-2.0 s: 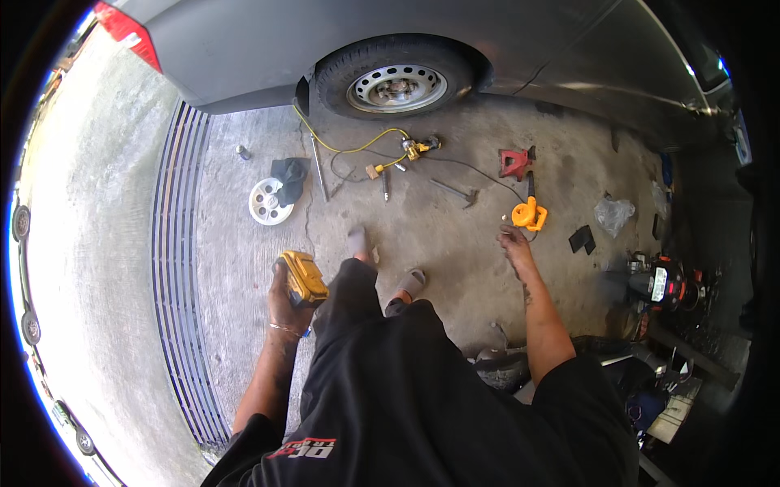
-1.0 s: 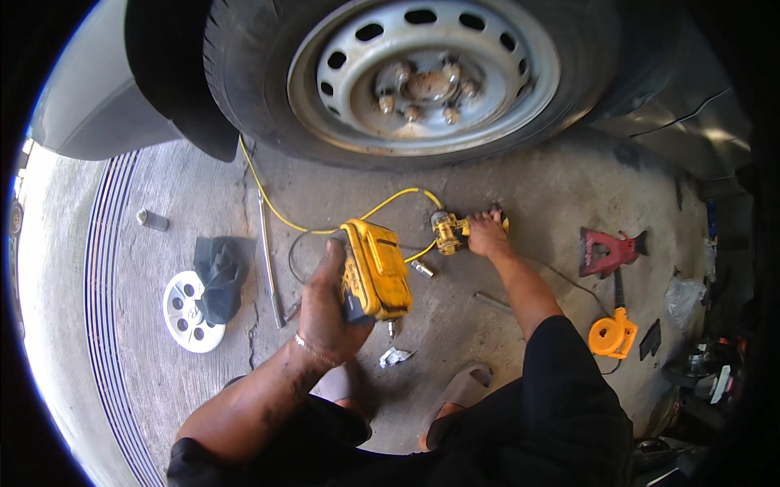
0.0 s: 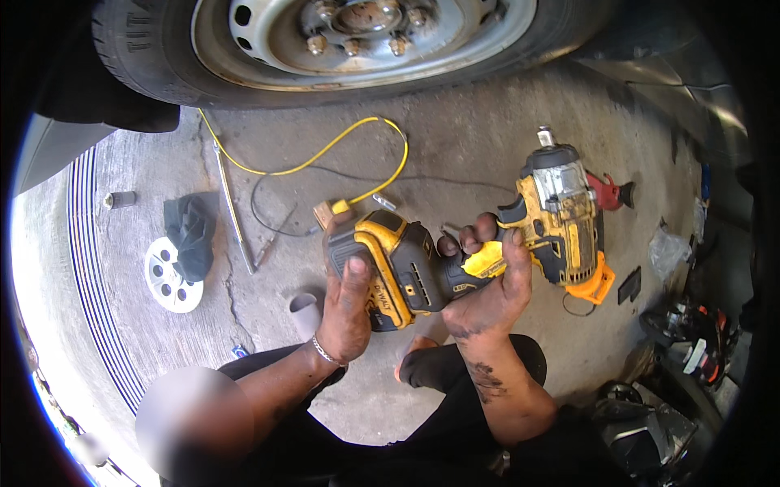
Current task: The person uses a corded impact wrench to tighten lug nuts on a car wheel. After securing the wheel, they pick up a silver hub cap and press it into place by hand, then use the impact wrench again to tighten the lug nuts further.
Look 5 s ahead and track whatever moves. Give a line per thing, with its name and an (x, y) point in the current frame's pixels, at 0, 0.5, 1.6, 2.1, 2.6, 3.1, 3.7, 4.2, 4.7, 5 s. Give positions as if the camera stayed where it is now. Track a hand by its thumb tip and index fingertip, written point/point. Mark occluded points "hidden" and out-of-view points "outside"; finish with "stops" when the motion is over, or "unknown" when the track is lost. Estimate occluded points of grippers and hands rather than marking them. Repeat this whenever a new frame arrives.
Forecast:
yellow and black battery pack: (370, 274) (424, 218) (428, 213) (424, 243) (420, 283) (421, 225) (397, 142) (394, 132) (338, 144) (310, 152)
yellow impact wrench: (555, 225) (612, 238) (495, 155) (514, 184) (500, 192) (439, 168) (429, 89) (421, 101) (370, 110) (362, 95)
chrome socket: (384, 202) (384, 202) (384, 202) (390, 203) (418, 205) (394, 107) (390, 10) (391, 16) (331, 32) (329, 14)
left hand: (349, 251)/(359, 212) (369, 177)/(363, 147) (301, 185)/(295, 164) (392, 179)/(383, 158) (386, 170)/(375, 124) (398, 100)/(416, 94) (330, 35)/(338, 50) (385, 6)/(394, 29) (338, 20)/(364, 35) (365, 19)/(367, 41)
right hand: (520, 238)/(499, 222) (563, 197)/(552, 176) (458, 163)/(462, 134) (477, 206)/(473, 159) (480, 249)/(450, 192) (420, 201)/(447, 159) (399, 114)/(436, 78) (397, 113)/(432, 81) (352, 122)/(382, 83) (324, 114)/(359, 78)

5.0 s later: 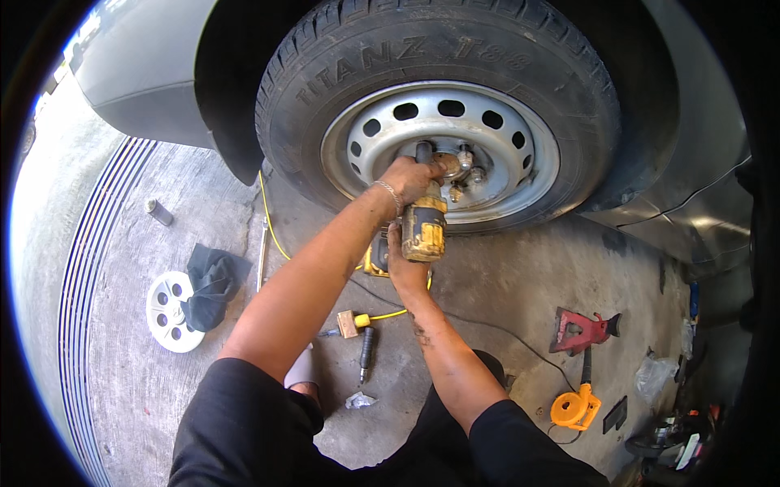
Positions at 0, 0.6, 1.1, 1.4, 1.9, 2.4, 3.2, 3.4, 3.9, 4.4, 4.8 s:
yellow and black battery pack: (370, 258) (411, 264) (441, 268) (458, 270) hidden hidden (461, 269) (490, 257) (465, 260) (467, 273) (447, 268)
yellow impact wrench: (424, 225) (419, 227) (443, 262) (479, 244) (476, 243) (471, 240) (420, 252) (427, 253) (435, 249) (415, 259) (406, 249)
chrome socket: (424, 155) (426, 154) (459, 205) (482, 182) (483, 180) (480, 178) (422, 192) (422, 192) (422, 192) (422, 192) (404, 182)
left hand: (443, 167)/(438, 184) (444, 168)/(439, 176) (463, 197)/(457, 210) (484, 184)/(485, 198) (493, 187)/(491, 207) (483, 178)/(486, 192) (429, 193)/(431, 204) (431, 197)/(434, 213) (450, 199)/(433, 198) (429, 198)/(418, 205) (417, 190)/(417, 198)
right hand: (389, 232)/(423, 211) (398, 231)/(430, 209) (426, 259)/(472, 238) (459, 248)/(499, 219) (460, 238)/(495, 213) (455, 243)/(494, 211) (410, 263)/(436, 221) (444, 252)/(434, 224) (424, 253)/(446, 220) (410, 270)/(429, 229) (394, 259)/(425, 216)

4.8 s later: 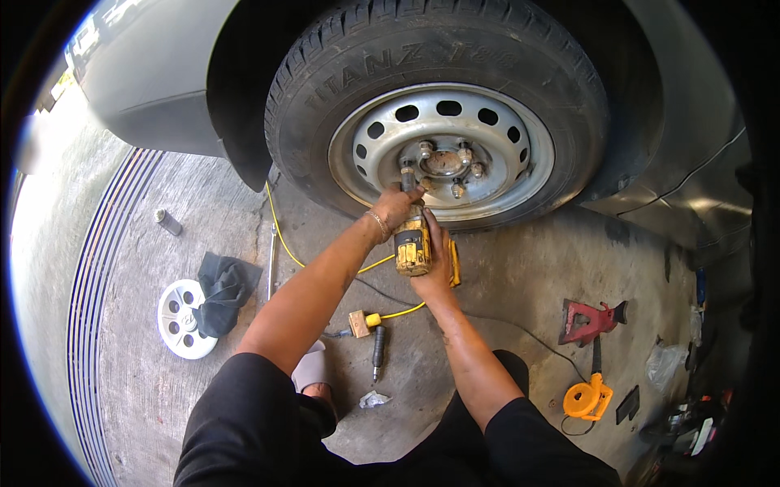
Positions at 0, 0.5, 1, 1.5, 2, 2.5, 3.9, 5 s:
yellow and black battery pack: (453, 262) (442, 256) (444, 248) (452, 249) (464, 262) (425, 259) (499, 249) (505, 255)
yellow impact wrench: (413, 246) (405, 242) (403, 238) (402, 236) (407, 248) (465, 235) (461, 222) (458, 253)
chrome socket: (408, 180) (408, 177) (406, 175) (408, 177) (413, 189) (462, 161) (461, 153) (456, 194)
left hand: (421, 188)/(421, 197) (427, 195)/(418, 204) (427, 190)/(421, 196) (419, 177)/(418, 189) (416, 182)/(426, 198) (479, 168)/(479, 183) (467, 150)/(475, 172) (478, 208)/(466, 223)
right hand: (402, 256)/(430, 213) (393, 249)/(424, 211) (392, 249)/(421, 206) (395, 248)/(420, 203) (399, 264)/(425, 218) (430, 241)/(466, 211) (446, 239)/(484, 193) (453, 257)/(470, 219)

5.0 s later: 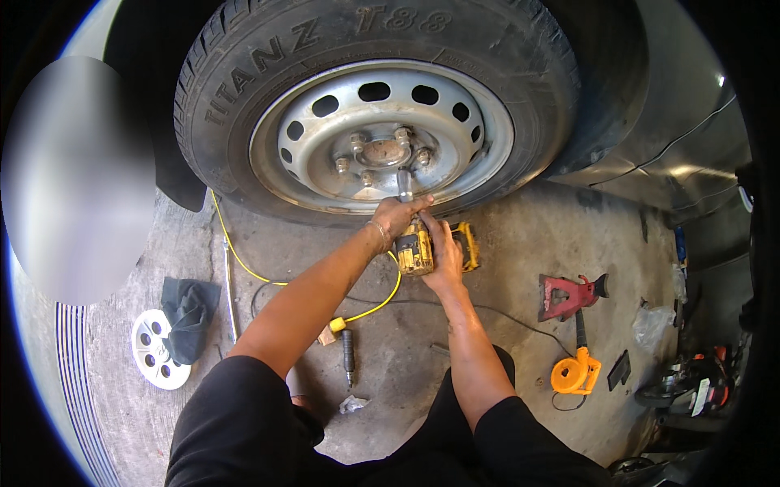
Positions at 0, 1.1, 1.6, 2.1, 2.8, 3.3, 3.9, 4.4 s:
yellow and black battery pack: (467, 246) (452, 247) (407, 305) (371, 348) (390, 343) stops
yellow impact wrench: (414, 248) (419, 237) (378, 348) (346, 348) (371, 357) (373, 355) (372, 351) (379, 361)
chrome socket: (405, 184) (409, 176) (378, 291) (349, 285) (374, 294) (376, 294) (372, 290) (381, 304)
red jack stand: (569, 296) (569, 296) (569, 296) (569, 296) (570, 296) (548, 315) (502, 415) (507, 415)
left hand: (431, 197)/(421, 213) (422, 180)/(416, 199) (387, 307)/(371, 297) (358, 301)/(346, 295) (386, 311)/(370, 283) (391, 307)/(372, 279) (386, 302)/(372, 274) (398, 330)/(377, 287)
right hand: (409, 253)/(422, 211) (406, 251)/(430, 209) (377, 368)/(380, 321) (379, 315)/(384, 299) (591, 292)/(594, 288) (568, 319)/(574, 319) (505, 443)/(518, 432) (509, 411)/(510, 405)

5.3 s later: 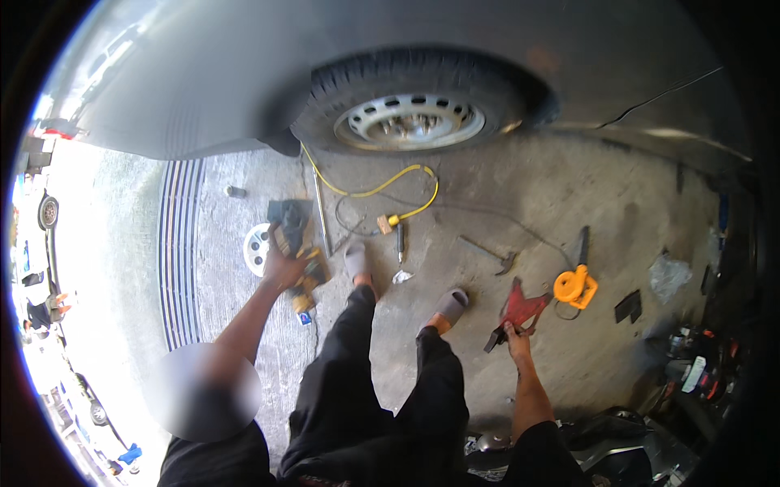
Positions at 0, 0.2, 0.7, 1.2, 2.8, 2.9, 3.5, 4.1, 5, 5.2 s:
yellow and black battery pack: (317, 267) (301, 290) (270, 338) (249, 373) (380, 334) (382, 332) (431, 235) (411, 207) (387, 177) (386, 179)
yellow impact wrench: (301, 285) (233, 365) (251, 444) (241, 374) (365, 359) (366, 357) (415, 248) (406, 162) stops
chrome socket: hidden hidden (230, 413) (214, 339) hidden hidden (407, 196) (396, 119) stops
red jack stand: (519, 312) (505, 332) (443, 372) (454, 370) (523, 303) stops
left hand: (308, 254)/(274, 220) (234, 341)/(204, 311) (248, 429)/(224, 406) (237, 357)/(208, 329) (369, 357)/(363, 319) (371, 354)/(363, 315) (414, 201)/(402, 185) (398, 122)/(408, 126) (408, 127)/(410, 131) (408, 126)/(410, 132)
right hand: (507, 322)/(505, 330) (512, 342)/(510, 349) (453, 376)/(460, 381) (446, 391)/(455, 390) (535, 326)/(534, 324) (527, 327)/(528, 324) (400, 254)/(419, 235) (395, 166)/(414, 146) (389, 162)/(400, 151) (392, 159)/(400, 150)

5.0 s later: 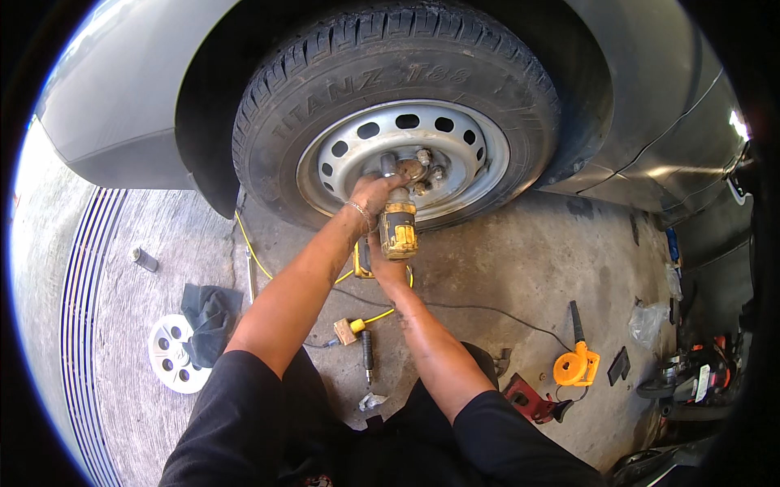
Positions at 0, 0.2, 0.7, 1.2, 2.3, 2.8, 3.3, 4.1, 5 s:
yellow and black battery pack: (362, 258) (361, 260) (358, 261) (375, 269) (400, 283) (416, 279) (423, 257) (386, 251) (420, 297)
yellow impact wrench: (397, 226) (398, 227) (396, 227) (405, 236) (463, 233) (472, 232) (443, 213) (418, 216) (432, 250)
chrome socket: (389, 164) (388, 165) (388, 164) (393, 180) (414, 187) (426, 182) (423, 162) (413, 159) (394, 220)
metal lug nut: hidden hidden hidden hidden (398, 181) (411, 178) (365, 254) (329, 317) (329, 317)
metal lug nut: (423, 156) (423, 156) (423, 156) (423, 156) (423, 156) (423, 156) hidden hidden (384, 210)
left hand: (406, 177)/(405, 186) (407, 175)/(407, 186) (405, 174)/(403, 184) (387, 162)/(402, 171) (403, 168)/(408, 171) (395, 166)/(399, 171) (330, 296)/(323, 288) (400, 171)/(402, 187) (374, 208)/(392, 207)
right hand: (364, 236)/(377, 222) (367, 232)/(378, 221) (366, 232)/(375, 221) (382, 245)/(387, 242) (440, 255)/(435, 233) (448, 252)/(446, 232) (421, 229)/(439, 210) (390, 231)/(419, 206) (417, 273)/(418, 255)

